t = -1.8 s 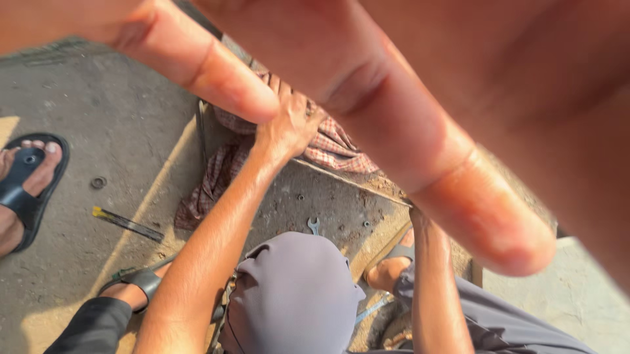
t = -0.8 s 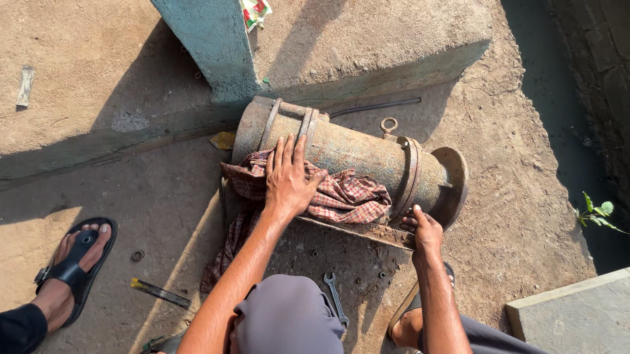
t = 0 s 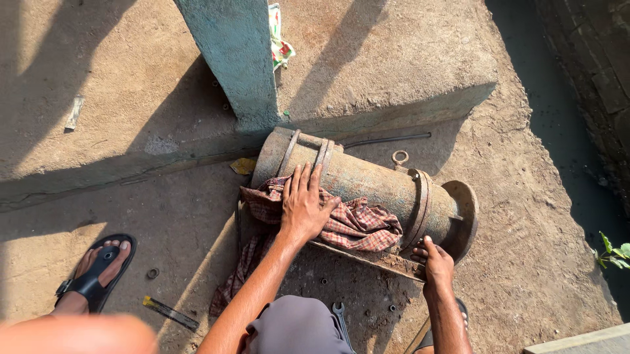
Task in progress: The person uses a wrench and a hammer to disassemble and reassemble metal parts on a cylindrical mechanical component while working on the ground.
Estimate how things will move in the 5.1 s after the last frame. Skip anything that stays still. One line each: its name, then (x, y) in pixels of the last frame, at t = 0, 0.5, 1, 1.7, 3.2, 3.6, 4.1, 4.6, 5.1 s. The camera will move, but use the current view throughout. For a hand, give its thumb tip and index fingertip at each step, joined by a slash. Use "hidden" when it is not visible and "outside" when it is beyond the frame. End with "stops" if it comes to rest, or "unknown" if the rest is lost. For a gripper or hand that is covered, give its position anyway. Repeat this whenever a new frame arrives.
handful of small dark nuts and bolts: hidden hidden hidden hidden hidden (370, 228) (365, 217) (361, 210) (351, 207)
left hand: (337, 200)/(315, 165) (339, 200)/(317, 165) (342, 202)/(320, 168) (342, 201)/(321, 165) (249, 131)/(248, 126) (362, 231)/(369, 208) (404, 240)/(401, 220) (367, 214)/(366, 204) (364, 211)/(361, 205)
right hand: (427, 240)/(421, 245) (428, 241)/(425, 245) (430, 244)/(427, 248) (426, 270)/(417, 269) (399, 287)/(401, 280) (392, 250)/(397, 228) (433, 251)/(438, 236) (442, 249)/(444, 239) (428, 253)/(426, 244)

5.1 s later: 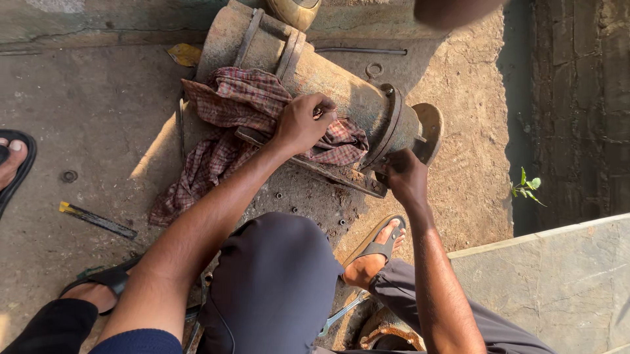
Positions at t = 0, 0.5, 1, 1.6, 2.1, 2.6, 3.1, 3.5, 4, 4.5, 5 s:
small steel hex nut: hidden hidden hidden (401, 163) (386, 160) (385, 158) (391, 154) (387, 158) (388, 155) hidden hidden
right hand: (388, 168)/(388, 158) (387, 166)/(386, 159) (392, 164)/(396, 164) (406, 166)/(401, 155) (386, 165)/(389, 156) (388, 162)/(389, 154) (391, 155)/(395, 154) (389, 161)/(393, 155) (391, 157)/(397, 154) (392, 159)/(397, 154) (394, 159)/(389, 161)

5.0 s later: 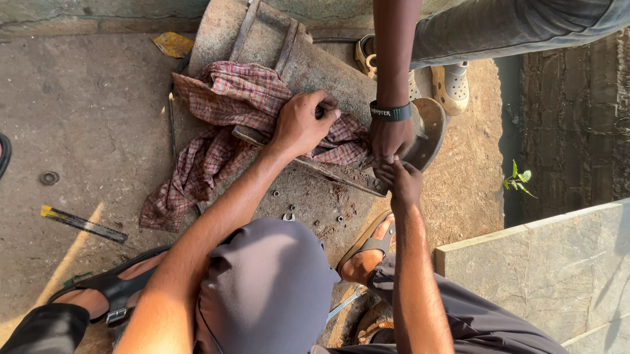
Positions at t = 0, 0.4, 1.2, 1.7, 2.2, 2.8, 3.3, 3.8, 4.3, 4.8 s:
handful of small dark nuts and bolts: (321, 111) (320, 111) (322, 114) (322, 113) (322, 113) (321, 114) (321, 114) (320, 118) (363, 140) (368, 141)
left hand: (337, 113)/(331, 109) (338, 114)/(331, 109) (339, 115)/(334, 109) (339, 116)/(334, 111) (340, 115)/(333, 109) (338, 116)/(332, 111) (338, 116)/(332, 111) (340, 117)/(327, 117) (380, 140)/(379, 132) (388, 141)/(389, 134)
right hand: (396, 158)/(390, 159) (392, 163)/(385, 161) (405, 151)/(400, 148) (420, 151)/(404, 148) (407, 159)/(391, 156) (419, 161)/(394, 152) (416, 171)/(408, 165) (305, 233)/(309, 228) (297, 252)/(306, 247) (302, 256)/(312, 248)

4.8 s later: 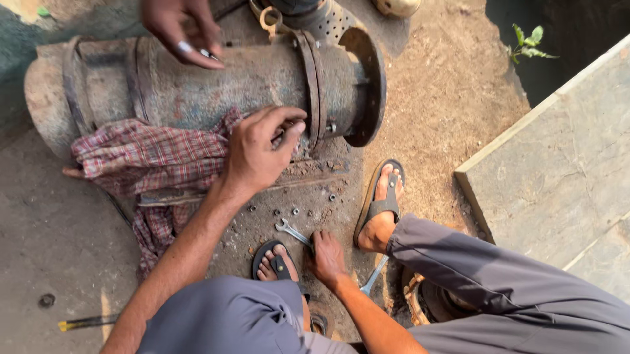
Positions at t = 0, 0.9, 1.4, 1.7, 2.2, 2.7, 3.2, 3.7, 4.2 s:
silver open-ended wrench: (297, 235) (351, 214) (378, 163) (352, 164) (352, 151) (341, 98) (365, 148) (348, 156) (348, 120)
handful of small dark nuts and bolts: (280, 137) (309, 137) hidden hidden hidden hidden hidden hidden hidden
left hand: (302, 124)/(301, 114) (323, 136)/(325, 123) (320, 132)/(330, 125) (320, 134)/(331, 124) (321, 132)/(331, 122) (330, 137)/(331, 113) (325, 126)/(324, 131) (317, 130)/(326, 120) (316, 125)/(330, 110)
right hand: (308, 255)/(315, 242) (353, 222)/(358, 224) (389, 175)/(403, 185) (364, 173)/(376, 180) (362, 151)/(370, 153) (350, 56)/(352, 57) (390, 140)/(388, 157) (364, 158)/(365, 169) (360, 92)/(367, 110)

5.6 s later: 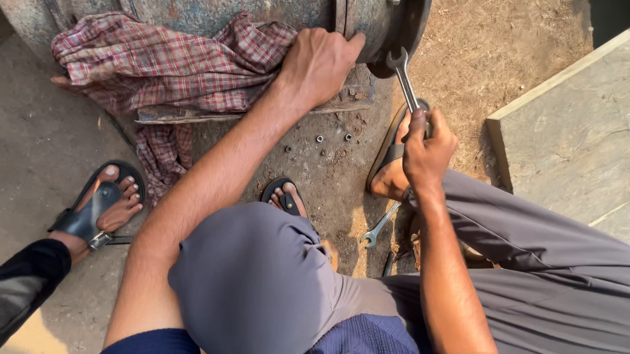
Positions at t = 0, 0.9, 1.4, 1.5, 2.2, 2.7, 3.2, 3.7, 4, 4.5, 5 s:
silver open-ended wrench: (409, 96) (329, 164) stops
small steel hex nut: hidden hidden hidden hidden (373, 57) (371, 40) (357, 41) stops
left hand: (339, 51)/(349, 43) (326, 25)/(322, 8) (329, 36)/(324, 19) (329, 36)/(324, 18) (330, 35)/(325, 16) (329, 35)/(324, 15) (332, 35)/(324, 13) stops
right hand: (414, 114)/(411, 124) (380, 78)/(371, 78) (383, 50)/(365, 62) (379, 57)/(365, 67) (370, 65)/(372, 55) (379, 50)/(372, 38) (366, 40)/(367, 39) (363, 44)/(362, 39) (362, 44)/(363, 40) (363, 38)/(367, 34) (366, 43)/(383, 40)

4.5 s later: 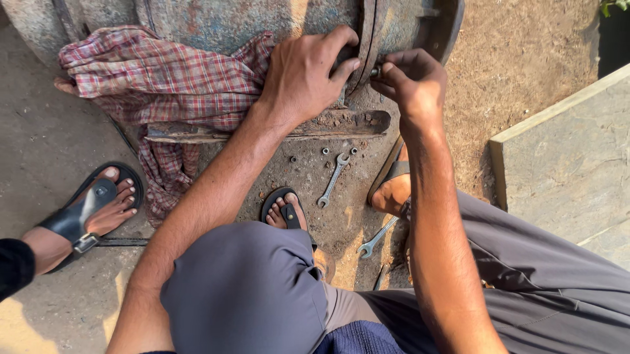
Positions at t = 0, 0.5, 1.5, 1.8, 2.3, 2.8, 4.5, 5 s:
metal-handled hammer: hidden hidden hidden (187, 311) (207, 301) (159, 310) (415, 128) (417, 168)
right hand: (385, 66)/(389, 62) (387, 71)/(405, 70) (345, 163)/(344, 170) (334, 170)/(338, 173) (318, 177)/(323, 175) (321, 183)/(322, 183) (400, 152)/(424, 122) (403, 188)/(413, 173)

